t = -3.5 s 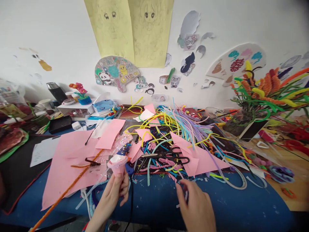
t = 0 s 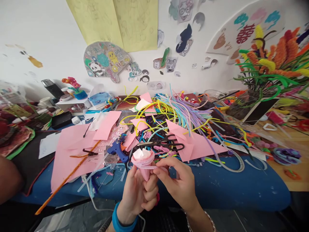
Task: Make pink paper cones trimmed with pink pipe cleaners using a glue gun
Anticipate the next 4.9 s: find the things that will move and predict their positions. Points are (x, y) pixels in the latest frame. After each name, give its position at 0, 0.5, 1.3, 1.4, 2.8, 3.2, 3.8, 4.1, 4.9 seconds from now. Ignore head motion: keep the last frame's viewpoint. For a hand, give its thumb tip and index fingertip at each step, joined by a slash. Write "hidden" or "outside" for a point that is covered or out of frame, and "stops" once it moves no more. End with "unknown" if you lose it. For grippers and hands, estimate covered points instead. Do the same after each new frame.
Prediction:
pink paper cone: (144, 165) (144, 169) (147, 175) (146, 176) (161, 182) (162, 182) (162, 186) (164, 189) (156, 178)
pink pipe cleaner: (144, 165) (145, 172) (147, 174) (147, 174) (162, 174) (163, 174) (163, 175) (163, 174) (157, 164)
left hand: (138, 162)/(153, 176) (136, 168)/(154, 177) (139, 169)/(152, 188) (139, 169)/(152, 188) (157, 179)/(159, 167) (156, 175)/(159, 168) (153, 175)/(158, 172) (154, 177)/(156, 175) (148, 171)/(150, 173)
right hand: (155, 168)/(156, 169) (164, 174)/(163, 178) (160, 170)/(155, 162) (159, 170)/(153, 163) (172, 171)/(171, 174) (172, 172)/(171, 175) (172, 171)/(173, 175) (170, 171)/(171, 176) (171, 168)/(167, 167)

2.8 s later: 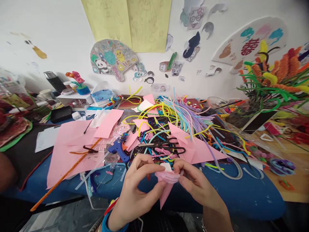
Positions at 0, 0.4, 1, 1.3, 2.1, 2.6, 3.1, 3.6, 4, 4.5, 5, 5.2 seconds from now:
pink paper cone: (166, 184) (167, 185) (167, 189) (169, 192) (160, 180) (159, 176) (159, 174) (159, 173) (160, 172) (160, 172) stops
pink pipe cleaner: (168, 177) (168, 177) (168, 178) (168, 177) (161, 167) (162, 164) (163, 165) (165, 165) (163, 162) (162, 161) (160, 162) (160, 162)
left hand: (162, 181)/(166, 170) (161, 177)/(165, 170) (159, 177)/(163, 174) (159, 179)/(160, 177) (152, 172)/(154, 175) (151, 168)/(153, 166) (151, 168)/(154, 167) (152, 168)/(156, 165) (153, 169)/(157, 166) stops
right hand: (176, 174)/(175, 177) (176, 175)/(176, 178) (177, 175)/(177, 178) (174, 174)/(175, 179) (175, 171)/(171, 170) (176, 181)/(166, 166) (174, 181)/(167, 169) (170, 184)/(167, 169) (171, 181)/(167, 168) (169, 178)/(167, 168) (169, 179)/(166, 170) (169, 181)/(167, 172)

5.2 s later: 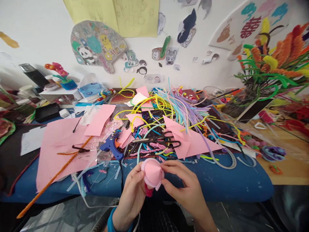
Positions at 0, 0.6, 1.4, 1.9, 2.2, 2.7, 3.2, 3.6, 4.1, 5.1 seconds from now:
pink paper cone: (153, 173) (153, 175) (157, 176) (160, 196) (157, 195) (156, 192) (158, 194) (154, 197) (156, 199) (155, 201)
pink pipe cleaner: (152, 160) (150, 162) (150, 163) (157, 182) (155, 183) (155, 182) (156, 182) (155, 179) (156, 180) (157, 183)
left hand: (146, 169)/(150, 163) (145, 171)/(150, 165) (146, 176)/(150, 171) (149, 186)/(155, 183) (148, 186)/(157, 181) (152, 183)/(156, 183) (155, 186)/(159, 184) (146, 183)/(152, 180) (147, 185)/(151, 179) (150, 187)/(154, 182)
right hand: (162, 179)/(160, 169) (161, 182)/(159, 169) (164, 180)/(161, 167) (161, 184)/(156, 174) (161, 182)/(158, 180) (163, 182)/(159, 182) (164, 183)/(162, 185) (164, 183)/(157, 171) (165, 192)/(159, 172) (162, 191)/(158, 172)

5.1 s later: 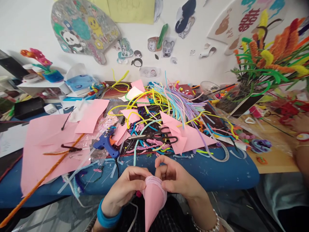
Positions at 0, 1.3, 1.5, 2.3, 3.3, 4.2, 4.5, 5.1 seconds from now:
pink paper cone: (154, 200) outside outside outside outside outside outside outside
pink pipe cleaner: (155, 180) outside outside outside outside outside (178, 227) (179, 229)
left hand: (149, 186)/(152, 180) outside outside outside outside outside (169, 230)/(165, 227) outside
right hand: (161, 189)/(157, 170) outside/(185, 226) outside outside outside/(178, 221) outside/(173, 212) outside/(185, 208) outside/(184, 207)

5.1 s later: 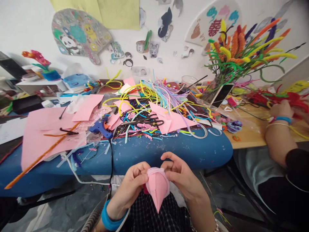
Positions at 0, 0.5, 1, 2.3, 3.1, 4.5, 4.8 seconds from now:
pink paper cone: (157, 187) (153, 192) (154, 199) (157, 177) (154, 163) (151, 167) (150, 165)
pink pipe cleaner: (156, 171) (151, 175) (153, 182) (147, 175) (152, 175) (150, 179) (149, 177)
left hand: (149, 175)/(149, 178) (147, 177)/(147, 182) (147, 185)/(150, 189) (145, 180)/(155, 167) (144, 170)/(147, 153) (146, 174)/(139, 170) (142, 173)/(136, 169)
right hand: (162, 175)/(162, 159) (157, 178)/(156, 163) (157, 183)/(154, 166) (160, 165)/(159, 158) (163, 163)/(166, 161) (158, 172)/(166, 177) (159, 168)/(162, 167)

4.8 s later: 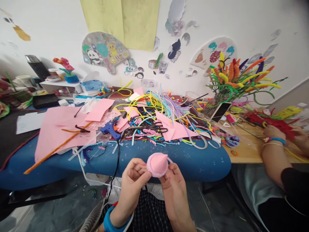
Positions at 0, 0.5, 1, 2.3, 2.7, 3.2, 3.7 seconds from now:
pink paper cone: (158, 164) (155, 163) (150, 161) (148, 158) (150, 158) (151, 158) (150, 165)
pink pipe cleaner: (156, 175) (155, 174) (151, 173) (148, 168) (150, 169) (150, 169) (149, 177)
left hand: (151, 170)/(145, 166) (146, 168)/(143, 165) (143, 167)/(144, 165) (141, 163)/(137, 158) (144, 167)/(142, 164) (146, 168)/(144, 163) (140, 165)/(144, 155)
right hand: (166, 167)/(168, 168) (176, 176)/(171, 171) (188, 171)/(181, 184) (171, 159)/(170, 174) (156, 168)/(147, 162) (158, 164)/(148, 168) (158, 170)/(151, 171)

